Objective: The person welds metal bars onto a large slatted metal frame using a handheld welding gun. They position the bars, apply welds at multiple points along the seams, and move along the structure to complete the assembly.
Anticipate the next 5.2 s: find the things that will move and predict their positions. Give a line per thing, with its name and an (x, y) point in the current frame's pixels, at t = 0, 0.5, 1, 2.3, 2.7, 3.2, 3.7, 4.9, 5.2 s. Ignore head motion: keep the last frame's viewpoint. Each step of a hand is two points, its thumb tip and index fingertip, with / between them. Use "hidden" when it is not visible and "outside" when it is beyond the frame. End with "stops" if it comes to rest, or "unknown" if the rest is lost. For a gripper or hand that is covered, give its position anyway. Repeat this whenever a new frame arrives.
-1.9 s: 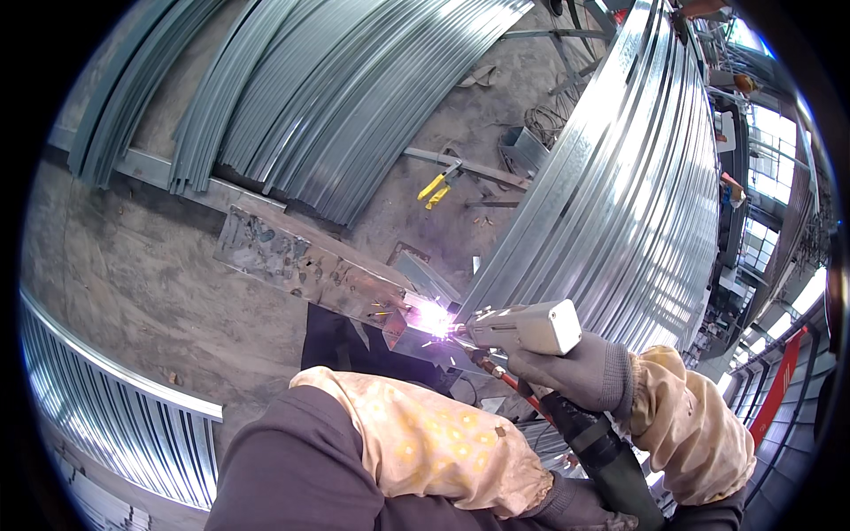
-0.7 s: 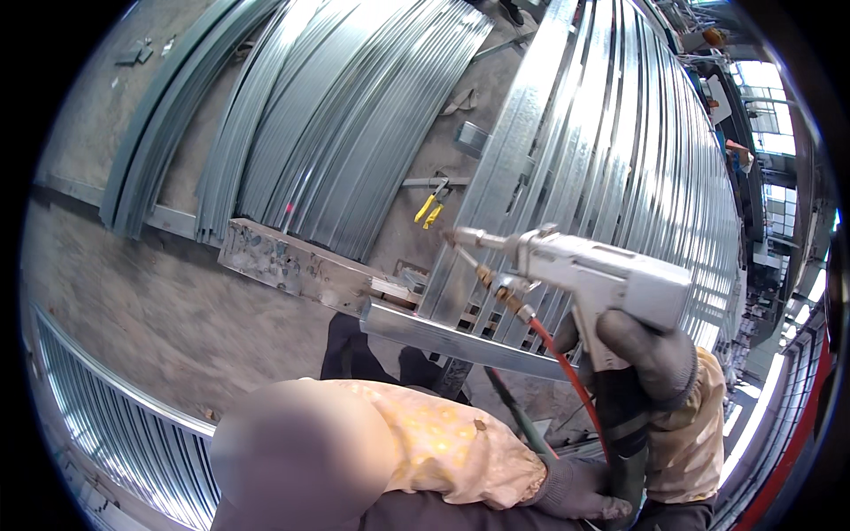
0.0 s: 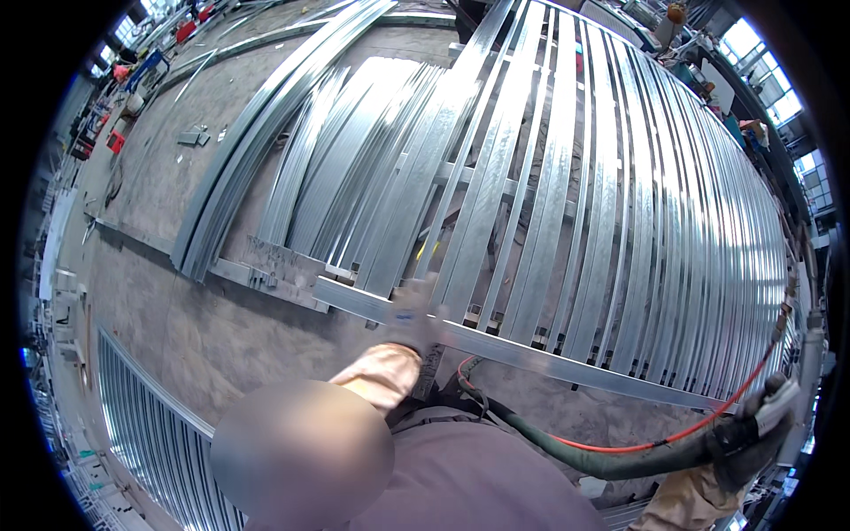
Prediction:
silver handheld welding gun with hose: (805, 369) hidden hidden (473, 256) (470, 259) (471, 260) (473, 263) (478, 264) (480, 264)
left hand: (440, 304)/(435, 279) (420, 300)/(408, 277) (405, 294)/(400, 284) (490, 344)/(478, 320) stops

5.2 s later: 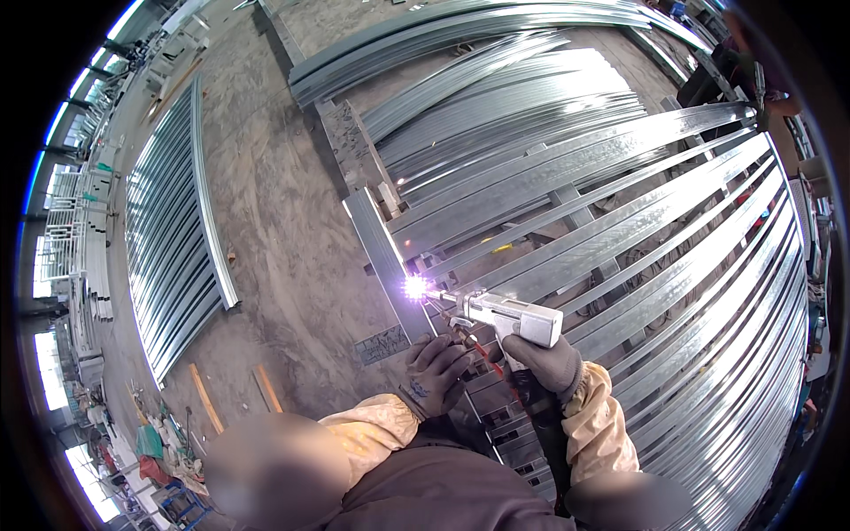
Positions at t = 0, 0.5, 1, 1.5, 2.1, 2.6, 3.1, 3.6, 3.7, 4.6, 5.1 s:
silver handheld welding gun with hose: (514, 319) (554, 323) (557, 337) (530, 336) (523, 336) (522, 338) (524, 341) (525, 346) (526, 347) (529, 355) (531, 360)
left hand: (458, 387)/(469, 356) (461, 384)/(468, 356) (451, 341)/(414, 293) (447, 340)/(405, 295) (449, 346)/(406, 295) (444, 341)/(408, 295) (449, 343)/(407, 293) (425, 337)/(410, 303) stops
right hand: (507, 340)/(494, 332) (546, 346)/(537, 327) (551, 365)/(538, 345) (523, 360)/(510, 357) (516, 360)/(505, 344) (515, 363)/(504, 352) (516, 366)/(505, 354) (518, 371)/(506, 360) (517, 372)/(507, 363) (521, 378)/(507, 355) (522, 384)/(510, 361)

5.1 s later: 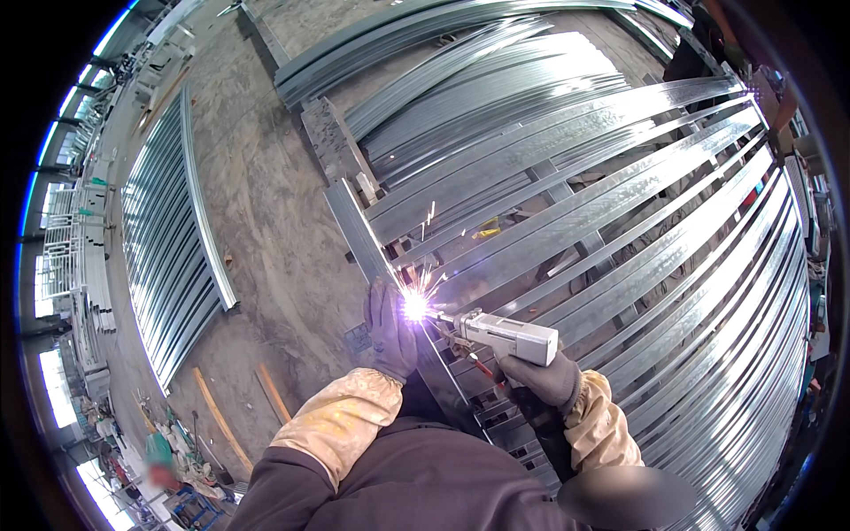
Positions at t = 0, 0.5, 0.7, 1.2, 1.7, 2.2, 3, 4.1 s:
silver handheld welding gun with hose: (511, 337) (514, 343) (514, 345) (517, 350) (519, 354) (524, 357) (550, 378) (532, 368)
left hand: (411, 320)/(395, 286) (410, 320)/(395, 287) (408, 320)/(392, 288) (408, 320)/(397, 287) (409, 320)/(395, 288) (404, 322)/(391, 288) (448, 345)/(409, 297) (448, 364)/(403, 310)
right hand: (502, 362)/(490, 340) (503, 365)/(492, 345) (504, 368)/(493, 346) (508, 374)/(496, 359) (508, 375)/(498, 365) (516, 381)/(503, 359) (543, 403)/(532, 388) (528, 391)/(516, 362)

